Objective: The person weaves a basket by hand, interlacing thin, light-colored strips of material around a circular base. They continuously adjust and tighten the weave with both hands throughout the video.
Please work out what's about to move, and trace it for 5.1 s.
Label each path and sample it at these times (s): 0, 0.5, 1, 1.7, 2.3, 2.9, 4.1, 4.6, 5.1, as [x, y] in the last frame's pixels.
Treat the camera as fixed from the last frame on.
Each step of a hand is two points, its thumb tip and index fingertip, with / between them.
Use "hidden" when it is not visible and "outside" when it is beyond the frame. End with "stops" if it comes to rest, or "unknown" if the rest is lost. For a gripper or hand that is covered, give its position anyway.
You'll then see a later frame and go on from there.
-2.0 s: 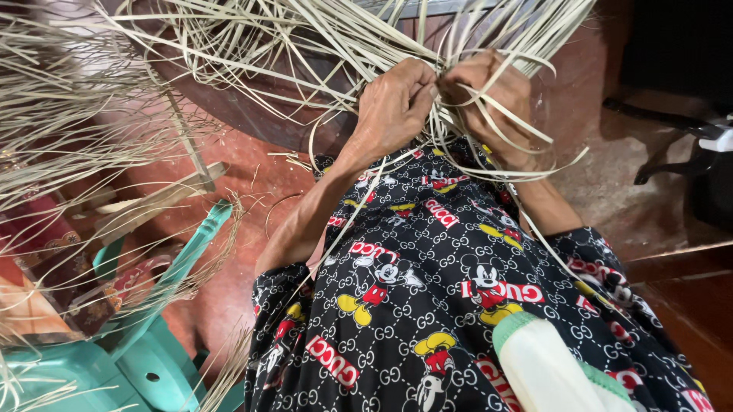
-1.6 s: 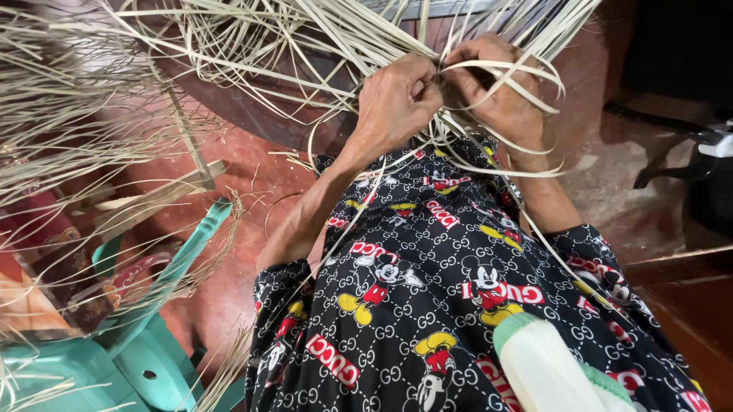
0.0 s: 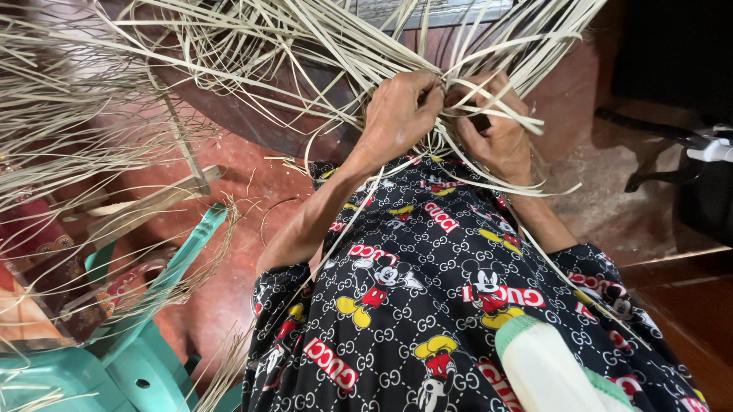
left hand: [431, 95]/[435, 110] [429, 98]/[437, 105] [428, 97]/[440, 99] [431, 93]/[441, 97] [438, 96]/[430, 93] [438, 93]/[441, 86] [426, 98]/[419, 96] [407, 99]/[421, 89] [405, 104]/[421, 86]
right hand: [458, 108]/[453, 93] [470, 115]/[459, 91] [455, 104]/[456, 90] [450, 89]/[453, 79] [470, 99]/[465, 94] [455, 92]/[457, 89] [512, 120]/[521, 71] [445, 115]/[456, 79] [436, 106]/[442, 92]

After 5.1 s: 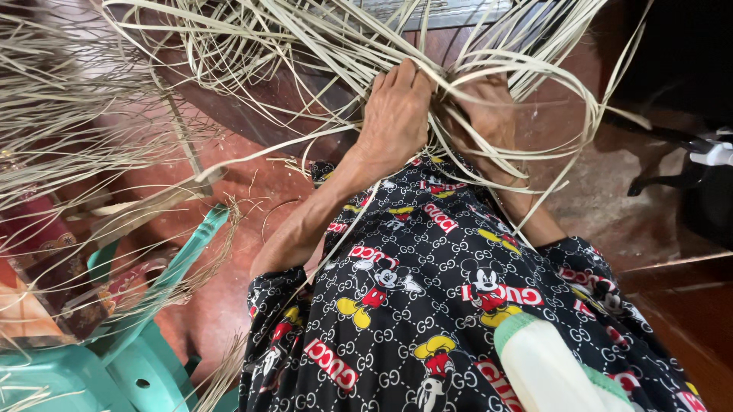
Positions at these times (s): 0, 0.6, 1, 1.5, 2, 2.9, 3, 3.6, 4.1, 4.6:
partly woven straw basket with long loose strips: [441, 89] [445, 90] [449, 91] [458, 84] [462, 82] [460, 88] [479, 94] [432, 83] [426, 74] [435, 62]
left hand: [408, 102]/[425, 85] [427, 97]/[433, 89] [427, 92]/[436, 96] [434, 91]/[446, 81] [448, 88]/[451, 80] [445, 71]/[449, 77] [456, 62]/[462, 66] [425, 2]/[430, 3] unknown
right hand: [439, 104]/[445, 90] [446, 80]/[452, 76] [494, 95]/[492, 107] [458, 61]/[469, 79] [468, 47]/[475, 55] [555, 145]/[516, 164] [701, 145]/[662, 167] [426, 102]/[439, 83] [428, 121]/[427, 86] [527, 42]/[514, 44]

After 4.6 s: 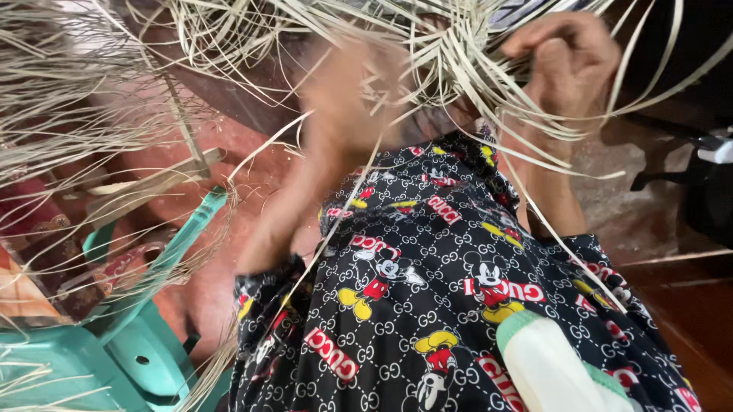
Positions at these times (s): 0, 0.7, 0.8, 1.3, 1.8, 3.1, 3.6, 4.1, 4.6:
partly woven straw basket with long loose strips: [449, 51] [449, 51] [449, 51] [449, 51] [449, 51] [449, 51] [449, 51] [449, 51] [464, 52]
single thin pale straw strip: hidden hidden hidden [211, 181] [244, 132] [183, 105] [172, 191] [496, 246] [667, 28]
left hand: [409, 124]/[399, 159] [378, 186]/[388, 186] [368, 198]/[369, 200] [149, 167]/[158, 168] [145, 170]/[146, 171] [260, 136]/[257, 134] [257, 276]/[275, 246] [399, 89]/[398, 84] [431, 36]/[441, 28]
right hand: [548, 31]/[533, 33] [515, 99]/[509, 103] [506, 106]/[497, 110] [485, 152]/[493, 155] [608, 112]/[605, 106] [552, 117]/[557, 92] [338, 258]/[309, 214] outside/[485, 357] [667, 114]/[663, 68]

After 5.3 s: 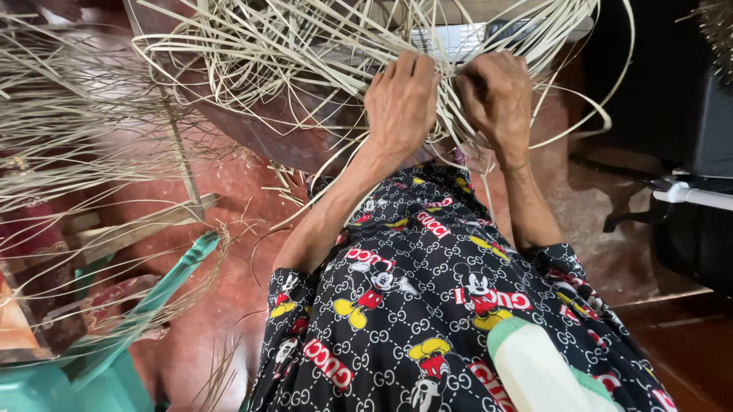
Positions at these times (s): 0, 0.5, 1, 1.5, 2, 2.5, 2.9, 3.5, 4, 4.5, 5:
partly woven straw basket with long loose strips: [447, 87] [450, 84] [447, 86] [437, 103] [438, 104] [439, 113] [438, 115] [441, 116] [444, 116] stops
left hand: [439, 71]/[428, 69] [430, 70]/[431, 83] [425, 85]/[427, 93] [420, 105]/[418, 110] [424, 116]/[425, 117] [418, 120]/[426, 120] [428, 118]/[422, 124] [430, 124]/[426, 124] [426, 118]/[434, 119] [429, 124]/[436, 118] [429, 120]/[445, 116]
right hand: [464, 73]/[468, 82] [459, 72]/[470, 81] [447, 91]/[464, 83] [448, 131]/[470, 94] [428, 119]/[443, 99] [431, 122]/[434, 117] [438, 118]/[437, 123] [438, 112]/[441, 112] [443, 122]/[446, 119] [443, 115]/[447, 112] [448, 118]/[451, 118]

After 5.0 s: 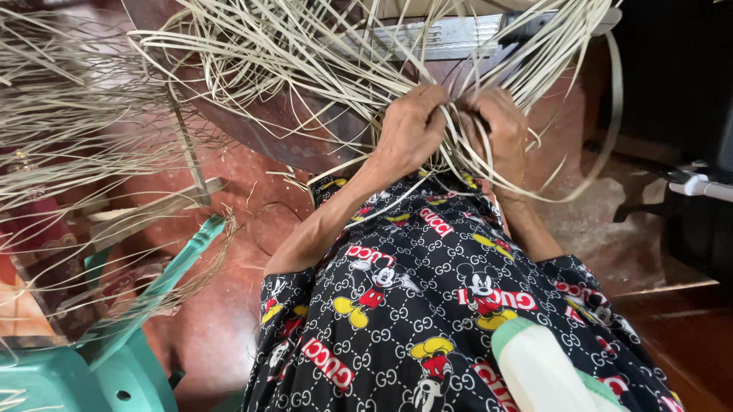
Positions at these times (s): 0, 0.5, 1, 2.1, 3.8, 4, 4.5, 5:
partly woven straw basket with long loose strips: [452, 114] [456, 114] [444, 114] [432, 110] [399, 112] [402, 110] [408, 109] [407, 104]
left hand: [433, 114]/[450, 110] [447, 115]/[444, 109] [425, 111]/[438, 108] [423, 93]/[428, 93] unknown
right hand: [452, 113]/[456, 111] [471, 99]/[469, 89] [447, 117]/[460, 104] [645, 101]/[647, 84] [393, 146]/[398, 121] [394, 142]/[401, 120] stops

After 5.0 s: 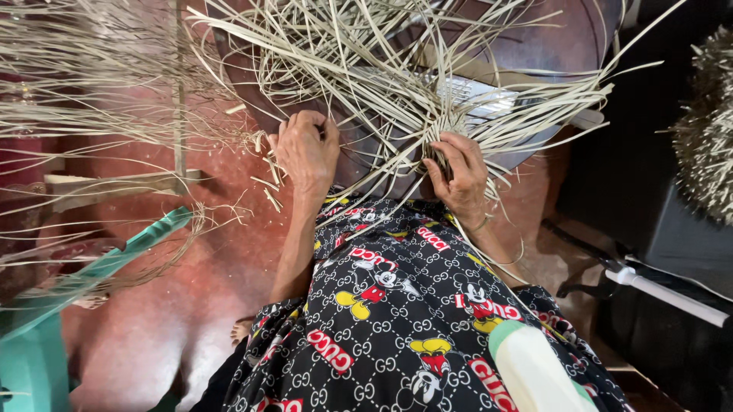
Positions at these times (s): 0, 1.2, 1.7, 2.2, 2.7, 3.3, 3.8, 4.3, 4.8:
partly woven straw basket with long loose strips: [440, 126] [445, 130] [460, 137] [457, 123] [465, 121] [461, 125] [458, 123] [457, 130] [450, 129]
single thin pale straw strip: [328, 103] [322, 110] [462, 128] [604, 127] hidden hidden hidden hidden hidden
left hand: [327, 123]/[323, 125] [331, 140]/[326, 143] [448, 143]/[450, 145] [451, 105]/[445, 102] [456, 113]/[453, 114] [455, 119]/[444, 122] [455, 111]/[442, 116] [446, 119]/[435, 124] [438, 132]/[439, 129]
right hand: [424, 157]/[433, 143] [432, 158]/[438, 148] [505, 163]/[490, 156] [709, 166]/[700, 153] [467, 116]/[481, 105] [474, 123]/[479, 120] [471, 123]/[478, 122] [454, 144]/[471, 126] [450, 129]/[458, 124]

